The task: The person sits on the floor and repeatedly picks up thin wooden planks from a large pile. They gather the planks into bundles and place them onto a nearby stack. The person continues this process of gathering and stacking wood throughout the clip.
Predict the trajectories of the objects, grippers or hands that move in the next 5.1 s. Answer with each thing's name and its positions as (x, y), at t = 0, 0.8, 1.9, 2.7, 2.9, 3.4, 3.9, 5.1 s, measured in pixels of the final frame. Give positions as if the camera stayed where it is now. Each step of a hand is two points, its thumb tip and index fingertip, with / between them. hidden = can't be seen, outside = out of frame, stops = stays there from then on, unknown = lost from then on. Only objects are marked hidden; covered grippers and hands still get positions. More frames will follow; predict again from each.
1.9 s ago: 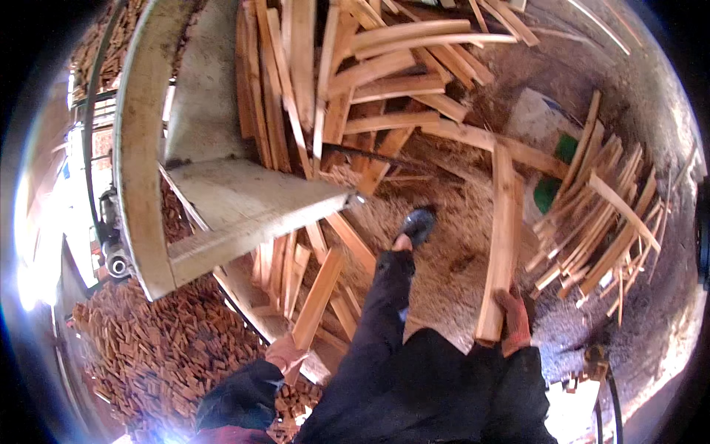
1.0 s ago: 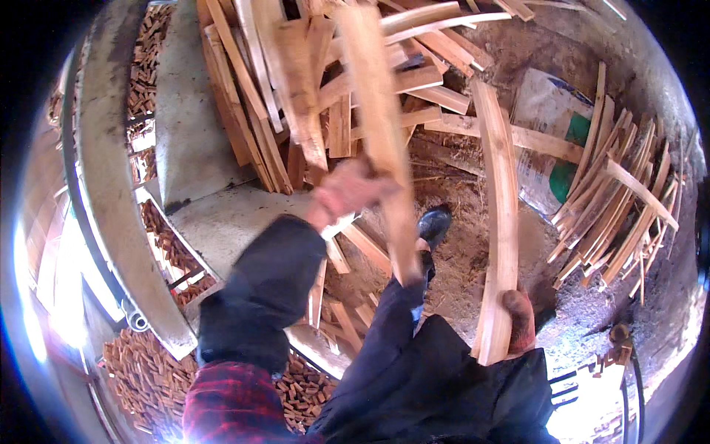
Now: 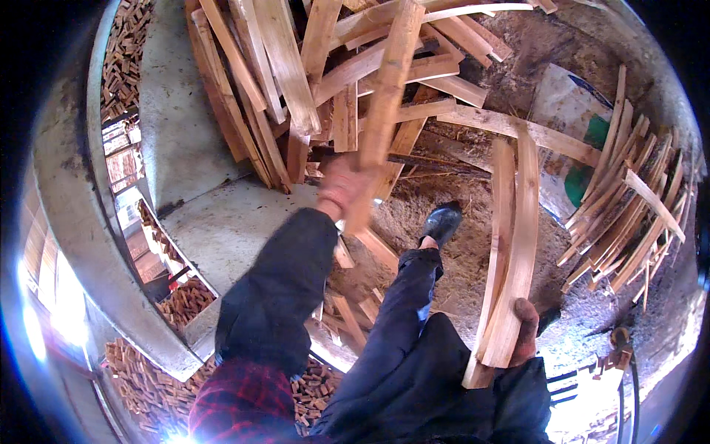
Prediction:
bundle of wooden planks: (508, 255) (512, 239) (509, 247) (502, 243) (503, 243) (506, 250) (499, 302) (564, 401)
orange-brown wooden plank: (385, 111) (527, 243) (519, 247) (525, 249) (521, 246) (525, 257) (543, 321) hidden
pair of pale planks: (283, 55) (274, 27) (337, 78) (352, 58) (359, 63) (484, 176) (554, 347) hidden
left hand: (384, 169)/(371, 163) (330, 105)/(302, 111) (328, 129)/(297, 122) (346, 112)/(314, 100) (334, 123)/(311, 100) (439, 177)/(430, 145) (492, 301)/(498, 305) (559, 413)/(565, 397)
right hand: (526, 302)/(499, 292) (523, 296)/(494, 277) (514, 298)/(486, 283) (514, 294)/(484, 282) (515, 296)/(488, 281) (517, 299)/(498, 284) (515, 337)/(518, 306) (549, 410)/(549, 403)

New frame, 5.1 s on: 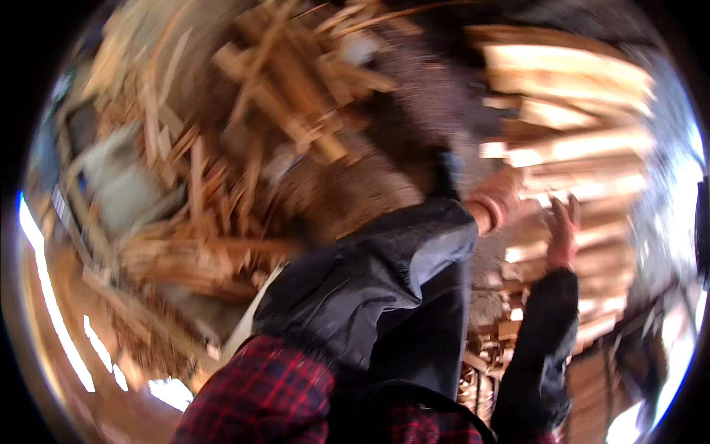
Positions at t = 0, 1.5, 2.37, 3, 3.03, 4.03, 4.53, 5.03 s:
long flat wooden plank: hidden (248, 152) (264, 152) (282, 145) (284, 146) (295, 160) hidden hidden
reddish wooden plank: (206, 257) (206, 257) (245, 240) (233, 182) (236, 183) (238, 171) (232, 172) hidden
bunch of long planks: hidden (203, 214) (203, 214) (203, 214) (203, 214) (256, 172) (253, 165) (256, 153)
left hand: (536, 205)/(522, 179) (252, 173)/(242, 171) (243, 223)/(235, 234) (218, 172)/(207, 174) (214, 182)/(201, 186) (264, 167)/(260, 160) (264, 166)/(264, 161) (250, 181)/(235, 179)
right hand: (562, 210)/(570, 199) (280, 118)/(280, 102) (266, 166)/(270, 166) (273, 154)/(275, 151) (275, 153)/(276, 152) (272, 149)/(277, 145) (268, 154)/(271, 141) (260, 155)/(274, 130)

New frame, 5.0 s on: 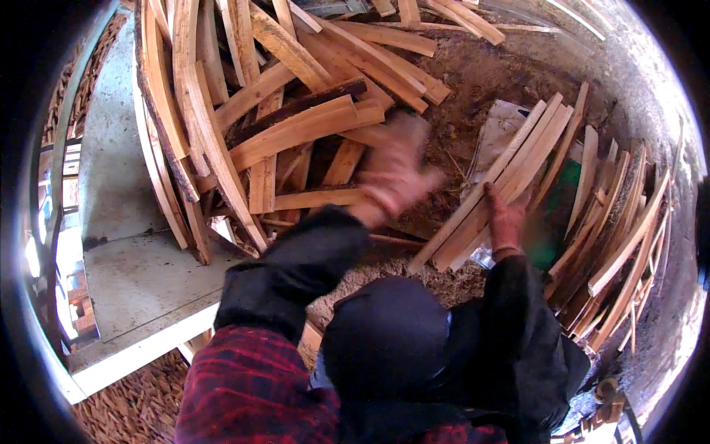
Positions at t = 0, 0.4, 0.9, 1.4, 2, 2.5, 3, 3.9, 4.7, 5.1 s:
bunch of long planks: (496, 183) (500, 181) (509, 174) (509, 174) (509, 174) (512, 190) (514, 188) (509, 184) (498, 195) (515, 178)
thick wooden plank: (291, 132) (294, 140) (489, 197) (486, 204) (539, 212) (535, 201) (533, 204) (537, 192) (543, 166) (555, 169)
pair of wide planks: hidden hidden (244, 109) (271, 98) (352, 95) (414, 127) (466, 159) stops
tan wooden plank: hidden hidden (304, 215) (304, 215) (304, 215) (365, 219) (393, 222) (450, 163) stops
flat brown plank: hidden hidden hidden hidden hidden hidden (330, 125) (335, 120) (481, 79) (470, 129)
left hand: (436, 175)/(420, 130) (348, 137)/(337, 101) (573, 269)/(568, 187) (291, 121)/(287, 115) (342, 95)/(351, 85) (488, 201)/(474, 157) (383, 251)/(377, 224) (366, 139)/(353, 104) (516, 120)/(469, 73) (370, 94)/(314, 53)
right hand: (489, 187)/(515, 192) (490, 187)/(509, 197) (475, 210)/(471, 186) (491, 213)/(482, 197) (543, 197)/(527, 185) (508, 206)/(523, 197) (505, 195)/(523, 201) (506, 196)/(532, 201) (500, 198)/(526, 200) (507, 196)/(537, 198)

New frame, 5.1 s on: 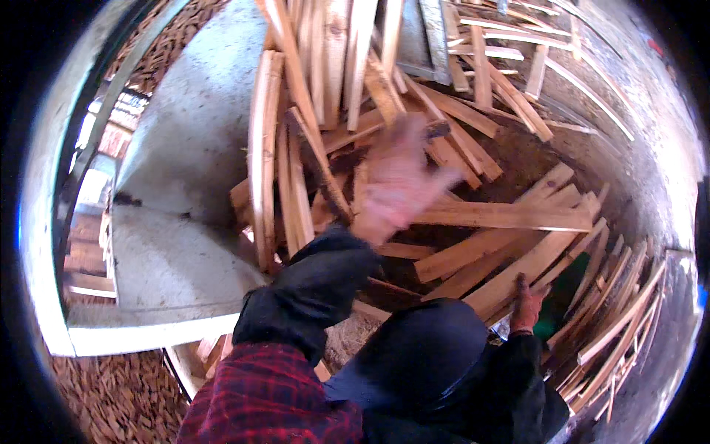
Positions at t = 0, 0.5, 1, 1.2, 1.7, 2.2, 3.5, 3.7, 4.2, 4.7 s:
bunch of long planks: (532, 261) (538, 256) (525, 265) (524, 266) (501, 264) (520, 258) (536, 307) (585, 396) hidden hidden
thick wooden plank: (566, 258) (564, 258) (551, 267) (553, 265) (562, 255) (537, 282) hidden hidden hidden hidden
pair of wide planks: (494, 244) (494, 244) (494, 244) (494, 244) (467, 261) hidden hidden hidden hidden hidden
pair of long pale planks: (263, 155) (265, 146) (380, 102) (515, 221) (537, 251) (521, 241) (588, 348) hidden hidden hidden
left hand: (453, 176)/(421, 127) (306, 163)/(268, 140) (359, 156)/(337, 119) (511, 205)/(491, 170) (504, 215)/(487, 216) (512, 240)/(499, 237) (529, 284)/(525, 281) (601, 419)/(578, 368) unknown
right hand: (521, 275)/(545, 280) (524, 273)/(537, 271) (515, 273)/(535, 283) (511, 273)/(539, 282) (547, 286)/(529, 271) (538, 287)/(534, 280) (563, 334)/(551, 306) outside/(604, 396) unknown

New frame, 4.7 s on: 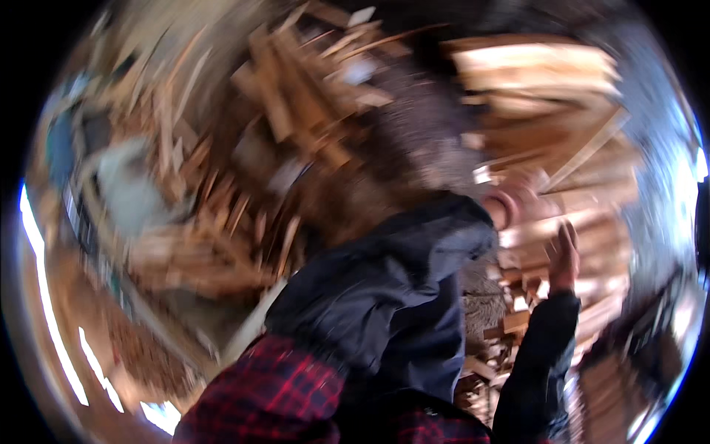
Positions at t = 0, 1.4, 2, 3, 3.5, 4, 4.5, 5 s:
flat wooden plank: hidden (240, 221) (275, 231) (235, 212) (253, 214) (257, 208) (250, 233) (256, 233)
long thin wood strip: hidden (212, 264) (213, 264) (257, 155) stops
wide orange plank: hidden hidden hidden (206, 269) (206, 269) (213, 268) (238, 239) (245, 235)
narrow wooden planks: hidden hidden hidden hidden (191, 265) (191, 265) (191, 265) (214, 264)
left hand: (554, 221)/(539, 183) (205, 258)/(213, 251) (233, 250)/(249, 249) (235, 242)/(243, 251) (245, 253)/(244, 255) (223, 264)/(228, 264) (257, 231)/(268, 230) (248, 257)/(250, 267)
right hand: (566, 235)/(563, 227) (245, 236)/(255, 235) (280, 252)/(291, 252) (243, 234)/(254, 230) (257, 229)/(266, 227) (259, 224)/(272, 220) (247, 231)/(263, 242) (250, 232)/(270, 235)

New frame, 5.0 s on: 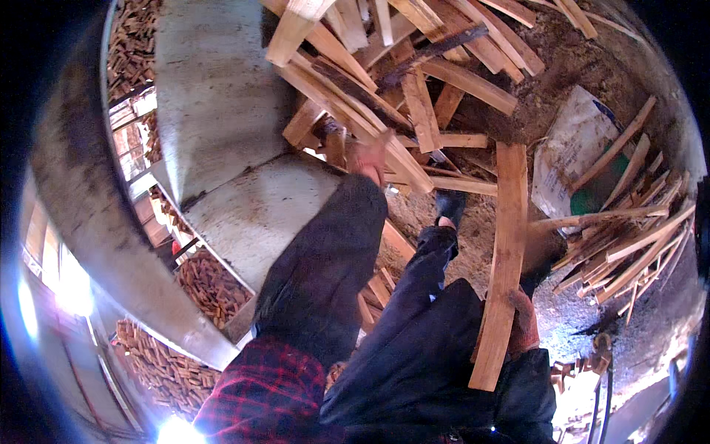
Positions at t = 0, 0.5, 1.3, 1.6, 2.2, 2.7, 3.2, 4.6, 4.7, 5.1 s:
flat wooden plank: (501, 261) (506, 262) (550, 270) (560, 184) (541, 181) stops
wide orange plank: (505, 266) (509, 268) (555, 273) (564, 187) (555, 192) stops
narrow wooden planks: (357, 124) (411, 210) (576, 286) (563, 187) (542, 191) stops
pale knotted plank: (297, 24) (297, 24) (297, 24) (297, 24) (474, 117) (513, 162) (491, 169) (558, 201) (557, 199) (588, 207)
thin wooden stick: (455, 184) (455, 184) (455, 184) (455, 184) (455, 184) (455, 184) hidden (467, 229) (466, 228) (539, 263)
left hand: (383, 140)/(353, 137) (421, 225)/(413, 215) (526, 322)/(520, 273) (547, 211)/(538, 175) (449, 145)/(449, 113) (488, 193)/(478, 167) (455, 191)/(443, 183) (478, 259)/(482, 240) (480, 261)/(484, 241) (547, 283)/(543, 253)
right hand: (517, 292)/(501, 284) (515, 294)/(504, 277) (544, 308)/(545, 281) (544, 223)/(548, 209) (507, 283)/(504, 273) (524, 278)/(518, 269) (527, 272)/(519, 264) (509, 261)/(521, 241) (514, 260)/(523, 242) (480, 291)/(511, 243)

